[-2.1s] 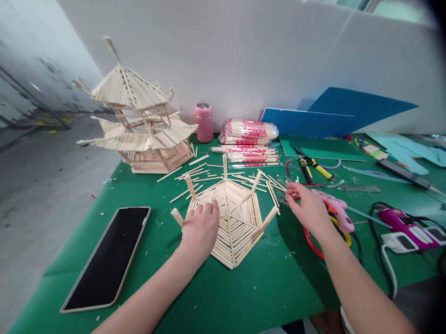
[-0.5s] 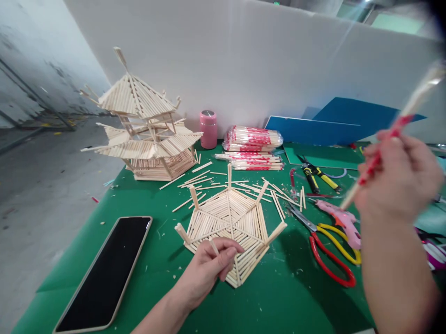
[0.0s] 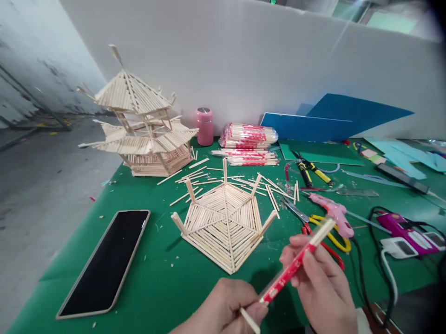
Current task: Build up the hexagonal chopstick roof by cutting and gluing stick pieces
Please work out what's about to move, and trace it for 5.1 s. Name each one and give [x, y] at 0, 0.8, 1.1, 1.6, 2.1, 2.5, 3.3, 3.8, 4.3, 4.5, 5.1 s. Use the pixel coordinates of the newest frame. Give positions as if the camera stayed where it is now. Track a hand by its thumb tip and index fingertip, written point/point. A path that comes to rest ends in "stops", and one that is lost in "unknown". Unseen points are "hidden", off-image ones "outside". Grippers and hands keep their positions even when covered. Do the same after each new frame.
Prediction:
short wooden stick piece: [250, 321] [268, 329] [247, 256] [230, 233] [231, 241] [242, 259] [231, 258] [231, 258] [232, 272] [235, 259] [231, 247]
pair of chopsticks with red-printed wrapper: [294, 265] [306, 265] [338, 239] [276, 189] [286, 190] [288, 223] [253, 220] [251, 220] [247, 218] [250, 212] [241, 207]
slightly longer wooden stick piece: hidden hidden hidden [273, 201] [280, 197] [269, 276] [239, 254] [235, 258] [241, 284] [239, 266] [235, 247]
left hand: [270, 307]/outside [291, 319]/outside [256, 259]/[266, 262] [233, 216]/[242, 223] [235, 225]/[240, 241] [246, 242]/[252, 261] [236, 242]/[235, 271] [237, 245]/[241, 260] [240, 250]/[240, 272] [241, 255]/[247, 272] [237, 256]/[244, 269]
right hand: [305, 252]/[295, 247] [292, 286]/[274, 304] [327, 230]/[317, 239] [274, 196]/[276, 198] [278, 189]/[281, 194] [264, 256]/[273, 270] [239, 241]/[244, 254] [235, 242]/[241, 258] [231, 237]/[228, 244] [235, 224]/[230, 231] [237, 211]/[229, 212]

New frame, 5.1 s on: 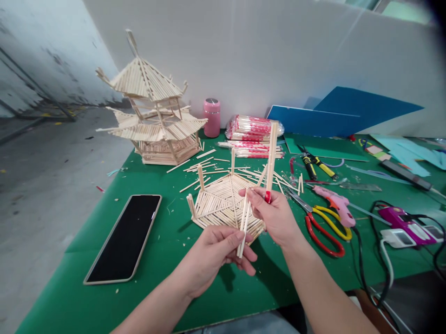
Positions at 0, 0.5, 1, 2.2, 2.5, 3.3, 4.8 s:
short wooden stick piece: [242, 225] [240, 225] [238, 223] [239, 224] [242, 244] [253, 230] [262, 244]
pair of chopsticks with red-printed wrapper: [270, 168] [268, 168] [263, 176] [260, 175] [265, 192] [271, 208] [287, 205]
slightly longer wooden stick piece: [245, 225] [243, 226] [241, 223] [241, 224] [244, 245] [256, 227] [265, 243]
left hand: [248, 232]/[254, 245] [246, 232]/[253, 244] [244, 233]/[250, 250] [246, 230]/[252, 243] [251, 251]/[255, 271] [259, 240]/[259, 263] [270, 253]/[271, 271]
right hand: [248, 193]/[239, 195] [245, 192]/[238, 198] [240, 198]/[236, 208] [239, 200]/[246, 214] [243, 218]/[253, 230] [254, 232]/[254, 240] [263, 246]/[266, 261]

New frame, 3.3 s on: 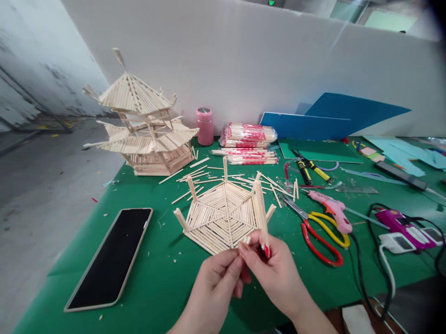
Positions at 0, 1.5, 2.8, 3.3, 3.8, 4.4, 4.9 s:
short wooden stick piece: [244, 245] [254, 261] [232, 269] [236, 255] [240, 242] [241, 241] [236, 251]
slightly longer wooden stick piece: [247, 242] [258, 259] [235, 269] [239, 255] [243, 241] [244, 241] [239, 251]
scissors with red and yellow handles: [318, 229] [318, 229] [317, 228] [328, 230] [277, 257] [276, 263] [285, 261]
left hand: [250, 257]/[250, 282] [261, 271]/[263, 291] [245, 245]/[249, 253] [242, 229]/[247, 232] [241, 218]/[246, 217] [243, 217]/[248, 219] [246, 228]/[252, 238]
right hand: [244, 248]/[245, 257] [255, 262]/[257, 279] [331, 230]/[328, 223] [330, 240]/[311, 224] [244, 282]/[264, 243] [246, 276]/[266, 245] [260, 263]/[270, 242]

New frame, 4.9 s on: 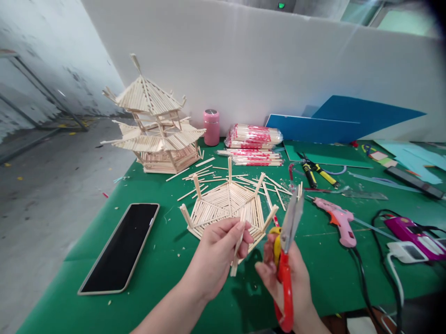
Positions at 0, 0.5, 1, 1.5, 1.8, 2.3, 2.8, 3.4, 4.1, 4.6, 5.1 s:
short wooden stick piece: [237, 245] [252, 252] [251, 255] [246, 252] [232, 242] [234, 246] [233, 246] [233, 248] [232, 248] [232, 250] [233, 254]
slightly longer wooden stick piece: [240, 245] [254, 250] [253, 254] [248, 251] [234, 242] [237, 245] [236, 245] [236, 247] [235, 248] [235, 249] [236, 253]
scissors with red and yellow handles: [284, 258] [284, 240] [277, 249] [280, 258] [277, 266] [271, 266] [270, 266] [270, 268] [267, 266] [268, 269] [268, 272]
left hand: [248, 224]/[253, 234] [259, 256]/[264, 271] [254, 261]/[257, 279] [248, 255]/[253, 275] [236, 248]/[242, 266] [232, 251]/[243, 261] [232, 253]/[242, 264] [231, 252]/[240, 266] [229, 254]/[240, 267] [228, 257]/[241, 268] [228, 260]/[243, 270]
right hand: [260, 259]/[270, 240] [254, 247]/[269, 230] [256, 249]/[268, 237] [271, 268]/[275, 246] [282, 289]/[282, 252] [274, 294]/[277, 251] [273, 295]/[275, 251] [274, 300]/[273, 254] [271, 301]/[271, 251] [273, 302]/[271, 261] [276, 300]/[271, 273]

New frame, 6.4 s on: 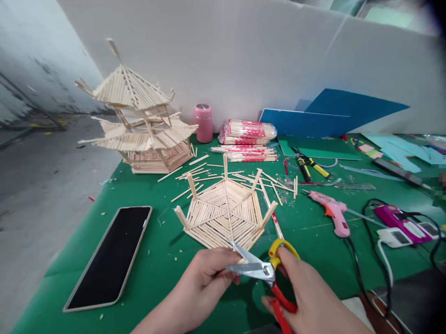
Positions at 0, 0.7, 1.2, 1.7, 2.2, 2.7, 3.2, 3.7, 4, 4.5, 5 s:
short wooden stick piece: [237, 263] [235, 261] [236, 260] hidden hidden hidden [235, 246] [234, 268] [236, 261] [236, 255] [222, 253]
slightly longer wooden stick piece: [240, 263] [239, 260] [239, 259] hidden hidden hidden [239, 246] [238, 268] [240, 261] [239, 255] [225, 253]
scissors with red and yellow handles: [272, 275] [273, 274] [273, 274] [269, 274] [270, 274] [271, 272] [316, 240] [316, 227] stops
left hand: [232, 270]/[251, 286] [241, 264]/[249, 280] [236, 265]/[248, 267] [233, 266]/[248, 262] [232, 266]/[245, 267] [233, 268]/[248, 267] [242, 250]/[245, 258] [242, 238]/[244, 241] [238, 229]/[239, 228] [240, 234]/[245, 234] [227, 231]/[231, 233]
right hand: [273, 294]/[272, 270] [278, 292]/[271, 263] [272, 292]/[273, 258] [266, 302]/[270, 255] [270, 300]/[266, 271] [275, 298]/[271, 278] [299, 241]/[304, 236] [314, 231]/[313, 223] [240, 267]/[251, 289] [236, 265]/[247, 284] [261, 258]/[263, 273]

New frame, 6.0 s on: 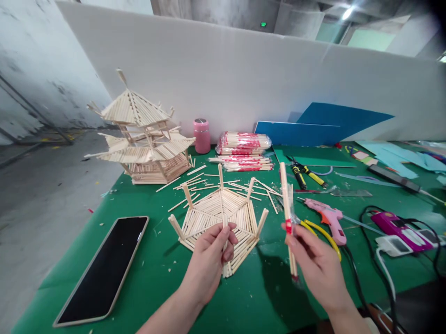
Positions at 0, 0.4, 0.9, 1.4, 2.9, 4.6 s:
short wooden stick piece: [226, 237] [221, 238] [220, 244] [242, 291] [211, 252] [217, 247]
pair of chopsticks with red-printed wrapper: [288, 221] [250, 269] [237, 267] [260, 282] [255, 290] [224, 267]
slightly longer wooden stick piece: [228, 237] [223, 238] [222, 244] [246, 291] [214, 251] [219, 247]
left hand: [231, 226]/[236, 232] [230, 233]/[234, 246] [235, 240]/[238, 249] [268, 299]/[261, 328] [198, 271]/[206, 267] [221, 225]/[225, 229]
right hand: [290, 240]/[283, 231] [253, 274]/[250, 285] [240, 285]/[238, 295] [276, 247]/[262, 251] [279, 231]/[269, 244] unknown

